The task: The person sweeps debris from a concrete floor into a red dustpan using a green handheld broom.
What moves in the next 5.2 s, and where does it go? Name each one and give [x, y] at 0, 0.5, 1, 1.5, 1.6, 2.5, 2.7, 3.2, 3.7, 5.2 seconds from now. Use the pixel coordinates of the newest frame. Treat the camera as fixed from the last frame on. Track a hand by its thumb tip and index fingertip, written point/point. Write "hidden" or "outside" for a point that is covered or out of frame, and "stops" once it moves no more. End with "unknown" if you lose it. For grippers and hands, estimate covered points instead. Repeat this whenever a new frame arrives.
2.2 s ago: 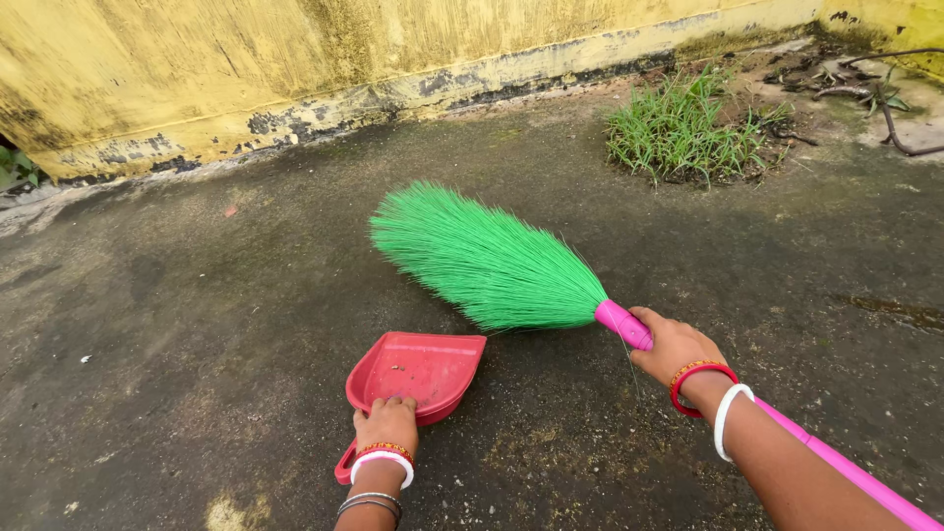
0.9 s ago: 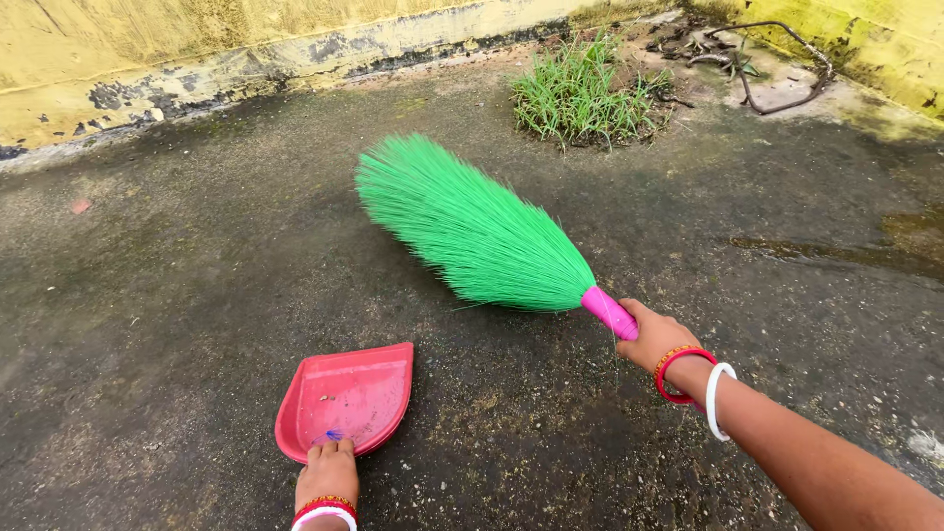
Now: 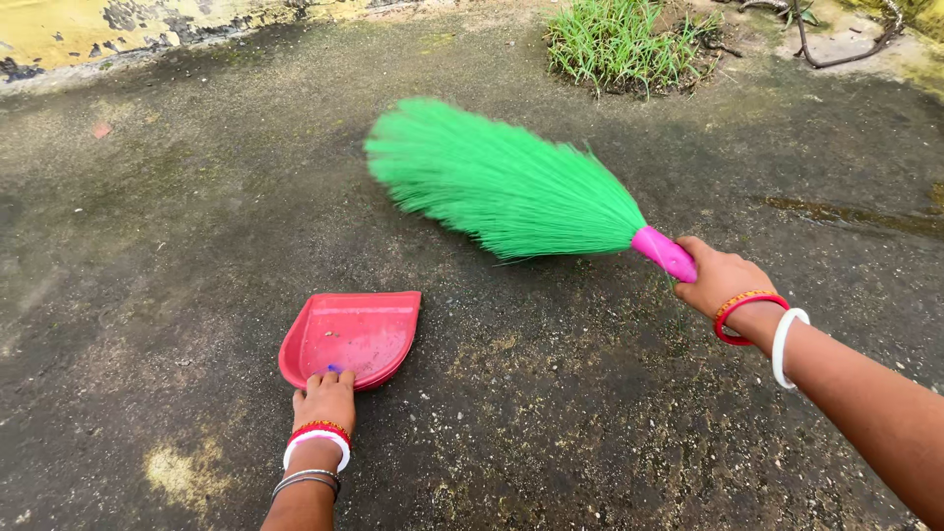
green broom with pink handle: [549, 199] [572, 219] [534, 233] [598, 199] [586, 229] [587, 186] [562, 226] [502, 223] [547, 184] [500, 239]
red plastic dustpan: [350, 341] [371, 256] [394, 228] [387, 246] [383, 246] [379, 240] [380, 242] [375, 241] [370, 240] [337, 253]
left hand: [341, 394]/[347, 377] [339, 296]/[349, 286] [362, 272]/[375, 259] [360, 289]/[370, 274] [358, 287]/[368, 273] [353, 285]/[366, 268] [357, 282]/[367, 267] [352, 286]/[363, 273] [349, 285]/[360, 271] [320, 293]/[327, 282]
right hand: [678, 288]/[678, 246] [664, 293]/[671, 264] [641, 303]/[637, 266] [691, 281]/[695, 248] [681, 304]/[681, 272] [678, 272]/[686, 234] [667, 293]/[666, 259] [616, 283]/[612, 240] [647, 251]/[650, 219] [618, 291]/[605, 248]

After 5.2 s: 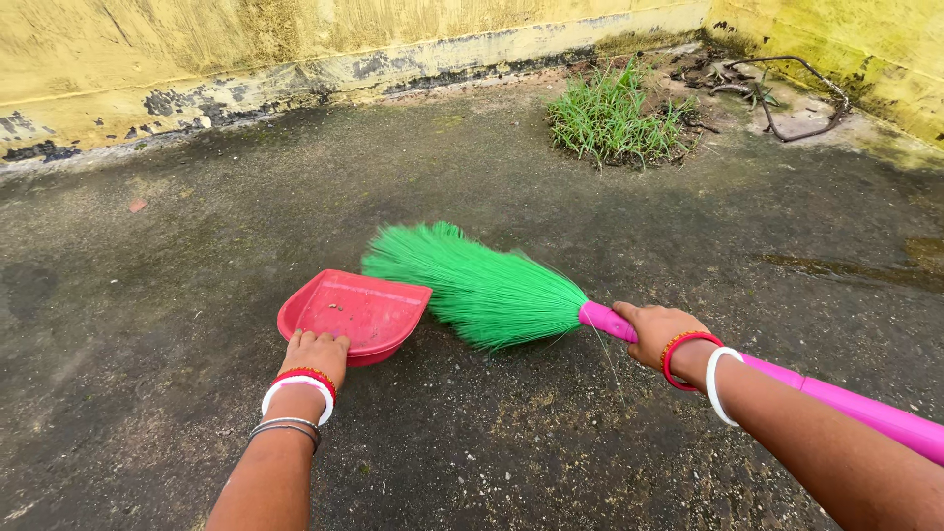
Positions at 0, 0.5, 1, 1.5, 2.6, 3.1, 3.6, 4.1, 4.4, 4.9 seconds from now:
green broom with pink handle: [513, 298] [587, 236] [498, 292] [505, 296] [496, 294] [496, 297] [506, 291] [506, 294] [507, 295] [461, 328]
red plastic dustpan: [351, 316] [304, 349] [296, 344] [270, 406] [275, 420] [274, 420] [274, 415] [264, 420] stops
left hand: [334, 357]/[340, 345] [283, 394]/[293, 378] [274, 391]/[284, 375] [262, 455]/[265, 445] [269, 460]/[271, 449] [289, 428]/[290, 414] [279, 470]/[262, 437] [257, 490]/[266, 468] [259, 484]/[266, 464] [265, 474]/[266, 466]
right hand: [633, 347]/[616, 305] [689, 316]/[691, 277] [616, 349]/[602, 307] [624, 356]/[613, 312] [620, 362]/[610, 316] [614, 367]/[605, 319] [627, 370]/[618, 321] [628, 377]/[621, 325] [623, 389]/[616, 336] [612, 400]/[596, 343]

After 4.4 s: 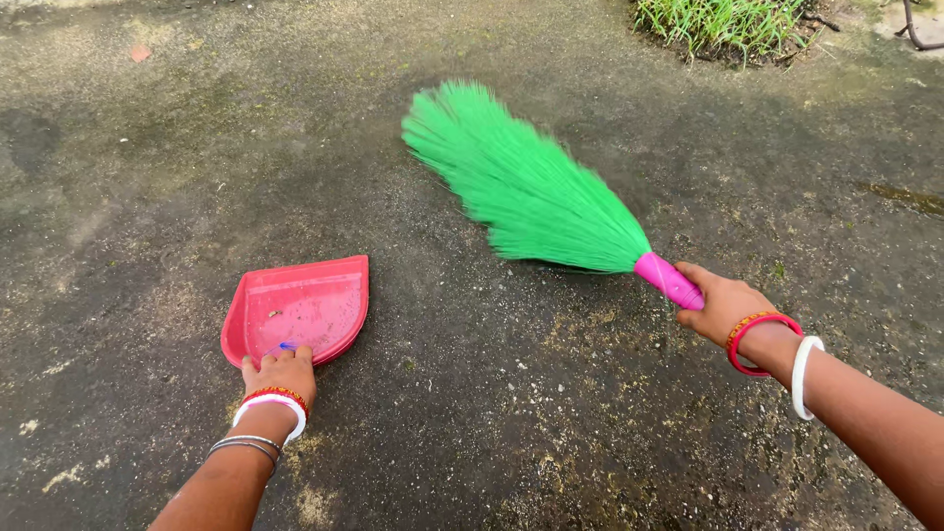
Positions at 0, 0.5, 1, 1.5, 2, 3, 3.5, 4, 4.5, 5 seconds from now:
green broom with pink handle: [561, 207] [511, 238] [548, 203] [509, 211] [602, 148] [554, 125] [447, 201] [499, 137] [436, 201] [496, 120]
red plastic dustpan: [298, 313] [295, 316] [299, 314] [298, 312] [304, 328] [301, 328] [285, 322] [245, 321] [240, 326] [238, 326]
left hand: [295, 376]/[300, 359] [301, 367]/[300, 360] [302, 366]/[301, 355] [302, 367]/[302, 353] [304, 382]/[306, 372] [296, 394]/[304, 380] [286, 377]/[289, 371] [255, 374]/[258, 367] stops
right hand: [679, 316]/[677, 261] [670, 326]/[660, 266] [667, 298]/[665, 248] [662, 299]/[655, 243] [685, 264]/[700, 215] [628, 232]/[641, 185] [561, 277]/[553, 228] [586, 236]/[594, 191] [553, 267]/[544, 220] [571, 224]/[582, 179]

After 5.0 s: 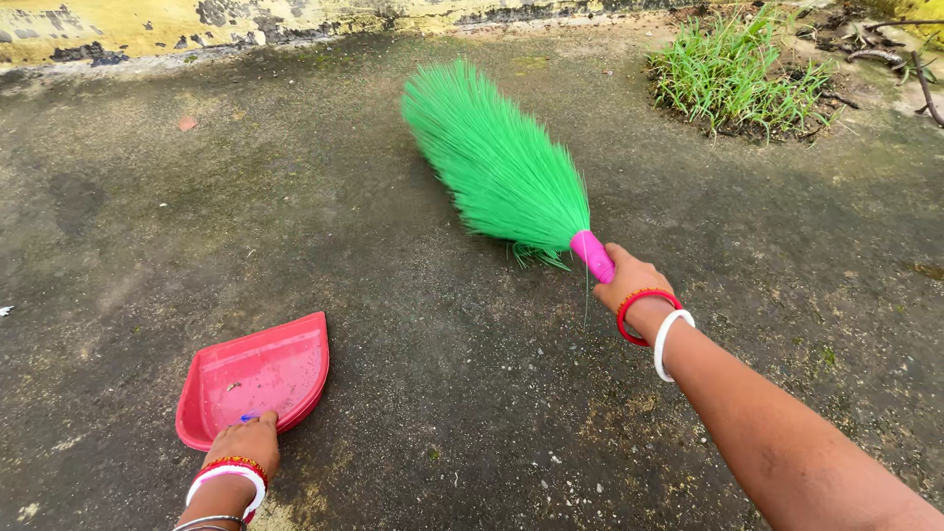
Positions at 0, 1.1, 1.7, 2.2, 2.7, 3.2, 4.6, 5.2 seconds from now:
green broom with pink handle: [524, 184] [529, 215] [550, 263] [564, 265] [594, 239] [668, 241] [617, 287] [668, 250]
red plastic dustpan: [254, 381] [302, 352] [361, 331] [389, 325] [399, 336] [429, 329] [430, 337] [428, 341]
left hand: [262, 436]/[267, 423] [296, 410]/[304, 397] [350, 398]/[356, 379] [375, 384]/[379, 374] [386, 392]/[388, 386] [414, 384]/[418, 372] [425, 387]/[425, 381] [427, 394]/[424, 389]
right hand: [598, 289]/[609, 244] [659, 321]/[657, 267] [690, 349]/[673, 296] [697, 328]/[681, 281] [717, 324]/[715, 282] [777, 338]/[775, 296] [751, 391]/[738, 337] [798, 368]/[794, 317]

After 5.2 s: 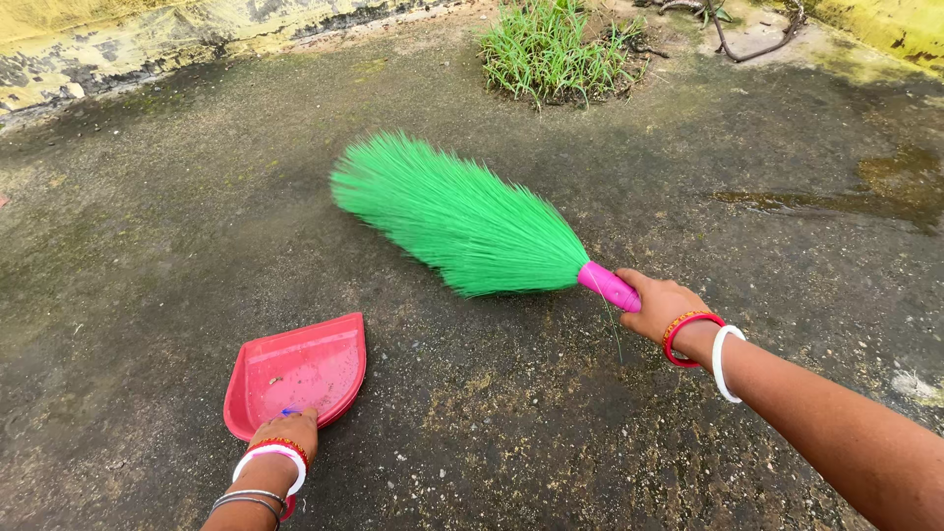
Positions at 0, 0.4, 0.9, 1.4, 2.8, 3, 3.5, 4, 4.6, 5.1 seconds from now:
green broom with pink handle: [499, 236] [465, 292] [492, 235] [468, 298] [427, 293] [414, 305] [421, 237] [443, 299] [488, 183] [440, 269]
red plastic dustpan: [298, 375] [298, 377] [292, 383] [305, 382] [315, 381] [313, 381] [315, 360] [319, 371] [334, 368] [327, 364]
left hand: [302, 429]/[304, 424] [302, 426]/[304, 425] [293, 432]/[296, 432] [309, 429]/[312, 427] [309, 423]/[312, 424] [314, 417]/[317, 418] [315, 406]/[320, 403] [319, 412]/[325, 409] [317, 428]/[328, 410] [281, 433]/[304, 399]
right hand: [625, 320]/[618, 273] [603, 370]/[588, 322] [624, 331]/[619, 283] [612, 372]/[595, 323] [575, 323]/[547, 278] [567, 322]/[532, 280] [585, 297]/[568, 239] [591, 333]/[567, 281] [618, 273]/[617, 220] [576, 331]/[562, 281]

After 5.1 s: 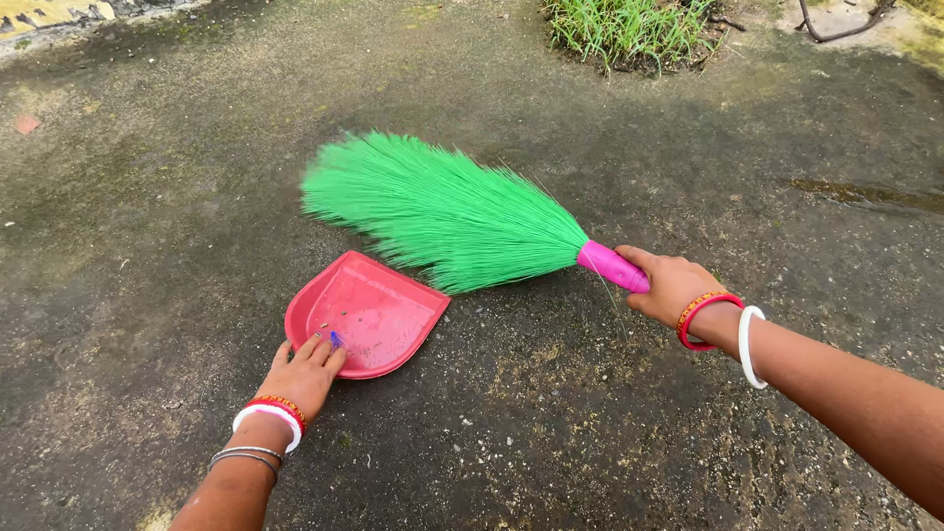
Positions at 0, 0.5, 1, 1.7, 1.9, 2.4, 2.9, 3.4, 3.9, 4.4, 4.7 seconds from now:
green broom with pink handle: [490, 227] [519, 160] [469, 234] [488, 224] [470, 233] [524, 159] [477, 244] [513, 165] [457, 251] [473, 165] [450, 235]
red plastic dustpan: [363, 316] [376, 316] [371, 315] [367, 314] [366, 314] [361, 315] [358, 315] [341, 314] [316, 313] [301, 314] [296, 314]
left hand: [316, 380]/[338, 349] [292, 401]/[341, 354] [291, 400]/[337, 354] [318, 382]/[348, 346] [315, 386]/[348, 347] [316, 386]/[344, 350] [316, 384]/[342, 347] [304, 385]/[327, 348] [287, 384]/[309, 347] [276, 385]/[292, 346] [272, 382]/[287, 346]
right hand: [631, 302]/[619, 250] [637, 264]/[640, 214] [622, 295]/[608, 239] [628, 295]/[618, 241] [624, 303]/[607, 247] [657, 262]/[658, 207] [630, 308]/[615, 251] [646, 270]/[644, 219] [609, 312]/[593, 259] [611, 257]/[606, 201] [581, 291]/[569, 241]

